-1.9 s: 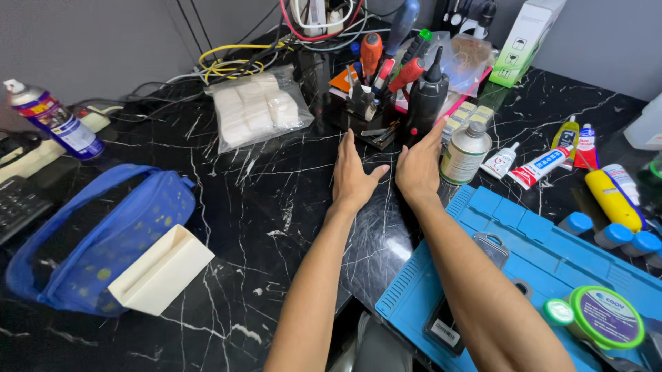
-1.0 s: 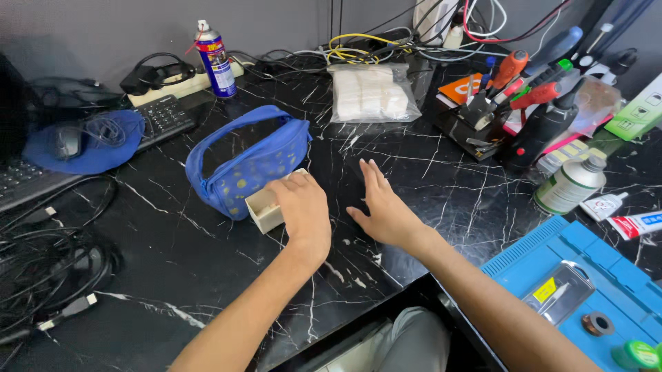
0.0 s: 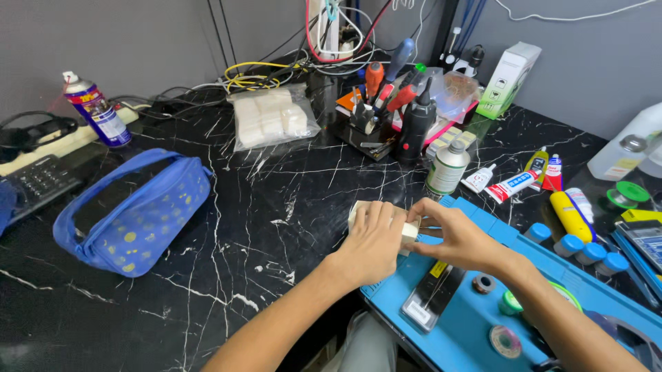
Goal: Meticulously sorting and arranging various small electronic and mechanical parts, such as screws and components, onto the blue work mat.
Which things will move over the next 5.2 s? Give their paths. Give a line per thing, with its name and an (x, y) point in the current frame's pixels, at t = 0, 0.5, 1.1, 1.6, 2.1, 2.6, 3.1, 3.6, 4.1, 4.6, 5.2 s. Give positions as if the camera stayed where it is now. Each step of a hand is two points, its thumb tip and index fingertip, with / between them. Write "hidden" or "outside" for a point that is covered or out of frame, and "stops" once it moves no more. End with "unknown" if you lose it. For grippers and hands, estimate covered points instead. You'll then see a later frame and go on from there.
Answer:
small cream cardboard box: (385, 225) (389, 220) (394, 223) (375, 212) (325, 163) (374, 180) (524, 187) (577, 211) (522, 176) (517, 118) (501, 119)
left hand: (392, 250)/(400, 229) (401, 248)/(410, 201) (406, 251)/(400, 205) (365, 239)/(348, 193) (332, 185)/(302, 174) (374, 203)/(350, 182) (514, 231)/(483, 192) (522, 256)/(512, 228) (455, 213)/(440, 206) (432, 166)/(428, 174) (439, 169)/(430, 177)
right hand: (409, 253)/(409, 226) (405, 253)/(402, 218) (414, 252)/(406, 210) (405, 227)/(402, 189) (378, 222)/(375, 192) (373, 196)/(410, 169) (465, 224)/(572, 164) (527, 238)/(609, 194) (495, 207)/(545, 167) (491, 135)/(553, 108) (482, 137)/(529, 125)

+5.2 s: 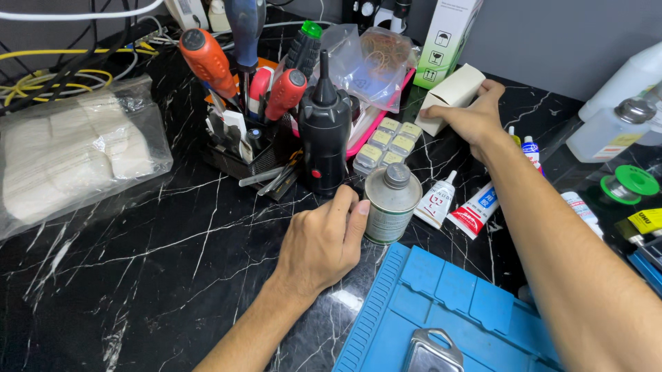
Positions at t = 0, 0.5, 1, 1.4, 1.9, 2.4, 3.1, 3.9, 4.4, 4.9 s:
small cream cardboard box: (450, 97) (466, 83) (462, 92) (462, 92) (462, 92) (462, 92) (467, 87) hidden hidden hidden
white and green pliers box: (447, 39) (447, 39) (447, 39) (442, 36) (431, 57) (427, 64) stops
left hand: (367, 210)/(357, 219) (355, 207)/(356, 215) (359, 211)/(353, 222) (357, 214)/(352, 227) (356, 216)/(351, 229) (357, 215)/(352, 231) (354, 212)/(350, 229) (347, 215)/(348, 224) (349, 213)/(351, 224) (352, 210)/(350, 223)
right hand: (424, 123)/(484, 94) (432, 113)/(506, 82) (466, 55)/outside (425, 39)/(472, 23) (424, 53)/(464, 21) (420, 58)/(465, 25) (465, 122)/(475, 73) (442, 92)/(438, 64) (449, 90)/(457, 56) (427, 132)/(435, 95)

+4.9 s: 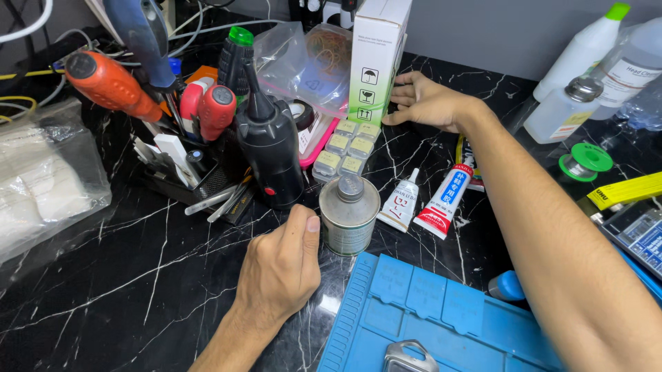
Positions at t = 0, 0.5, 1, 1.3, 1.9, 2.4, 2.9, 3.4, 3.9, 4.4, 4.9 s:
small cream cardboard box: hidden hidden hidden hidden hidden hidden hidden hidden (385, 64) (385, 64) (386, 50)
white and green pliers box: (378, 60) (378, 60) (378, 60) (378, 60) (378, 60) (378, 60) (378, 60) (376, 56) (445, 60) (442, 50) (445, 39)
left hand: (311, 227)/(312, 240) (312, 225)/(311, 242) (297, 231)/(300, 236) (267, 266)/(267, 260) outside (214, 363)/(214, 327) (298, 230)/(291, 237) (302, 225)/(297, 234) (310, 228)/(306, 233) (272, 213)/(283, 220) (392, 109)/(391, 83)
right hand: (387, 129)/(392, 89) (396, 133)/(408, 90) (445, 171)/(451, 131) (469, 299)/(429, 229) outside (221, 371)/(200, 313) (394, 62)/(446, 20) (366, 108)/(426, 37) (425, 98)/(476, 58) (416, 98)/(480, 72) (417, 98)/(450, 75)

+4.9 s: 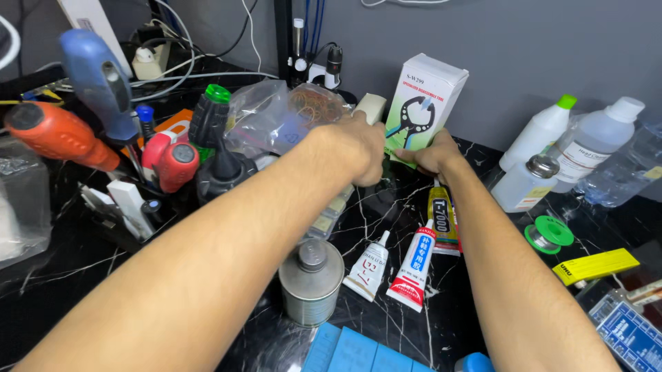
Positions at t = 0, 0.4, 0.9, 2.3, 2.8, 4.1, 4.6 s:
small cream cardboard box: (368, 112) (370, 118) (373, 122) (363, 127) (359, 124) (331, 171) (331, 171)
white and green pliers box: (422, 109) (431, 107) (420, 105) (358, 93) (275, 237) stops
left hand: (371, 169)/(371, 143) (350, 152)/(372, 130) (375, 160)/(365, 137) (347, 181)/(359, 156) (357, 176)/(359, 144) (301, 314)/(323, 265) unknown
right hand: (396, 158)/(427, 139) (408, 171)/(432, 143) (411, 159)/(433, 134) (381, 137)/(406, 114) (379, 163)/(392, 140) (335, 260)/(360, 212) unknown

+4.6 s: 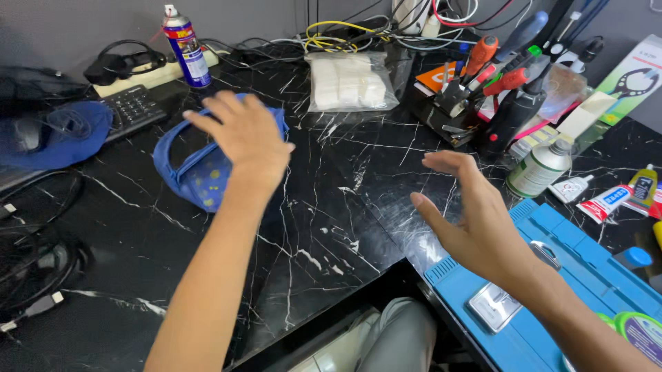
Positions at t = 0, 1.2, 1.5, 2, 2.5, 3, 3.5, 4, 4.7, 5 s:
blue zippered pouch: (207, 165) (432, 227) (455, 253) (431, 267) (436, 256) (443, 242) (423, 167) (436, 147) (438, 122) (444, 121)
left hand: (299, 157)/(244, 104) (460, 263)/(438, 195) (409, 253)/(458, 206) (401, 281)/(446, 209) (398, 282)/(446, 204) (474, 301)/(434, 216) (400, 182)/(402, 168) (458, 155)/(435, 119) (411, 154)/(388, 104) (342, 90)/(308, 79)
right hand: (418, 204)/(429, 167) (460, 264)/(468, 259) (482, 271)/(484, 275) (446, 280)/(425, 256) (449, 238)/(436, 214) (483, 285)/(477, 270) (447, 158)/(453, 147) (454, 175)/(470, 148) (433, 169)/(476, 131) (443, 172)/(492, 138)

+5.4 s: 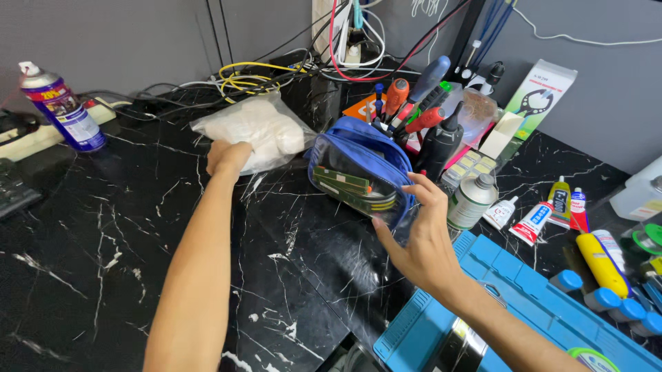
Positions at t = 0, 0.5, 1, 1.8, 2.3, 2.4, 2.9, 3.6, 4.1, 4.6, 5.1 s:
clear plastic bag of white pads: (257, 132) (245, 282) outside outside (596, 112) (595, 111) (593, 107) (565, 86) (503, 50) (447, 41) (413, 79)
left hand: (250, 149)/(230, 151) (257, 287)/(229, 269) outside (634, 222)/outside (490, 106)/(493, 100) (478, 114)/(474, 92) (448, 115)/(439, 105) (459, 112)/(452, 113) (359, 104)/(377, 99) (392, 84)/(397, 42) (397, 110)/(397, 95)
right hand: (376, 227)/(406, 194) (374, 226)/(387, 211) (552, 319)/(513, 255) outside (628, 124)/(648, 122) unknown

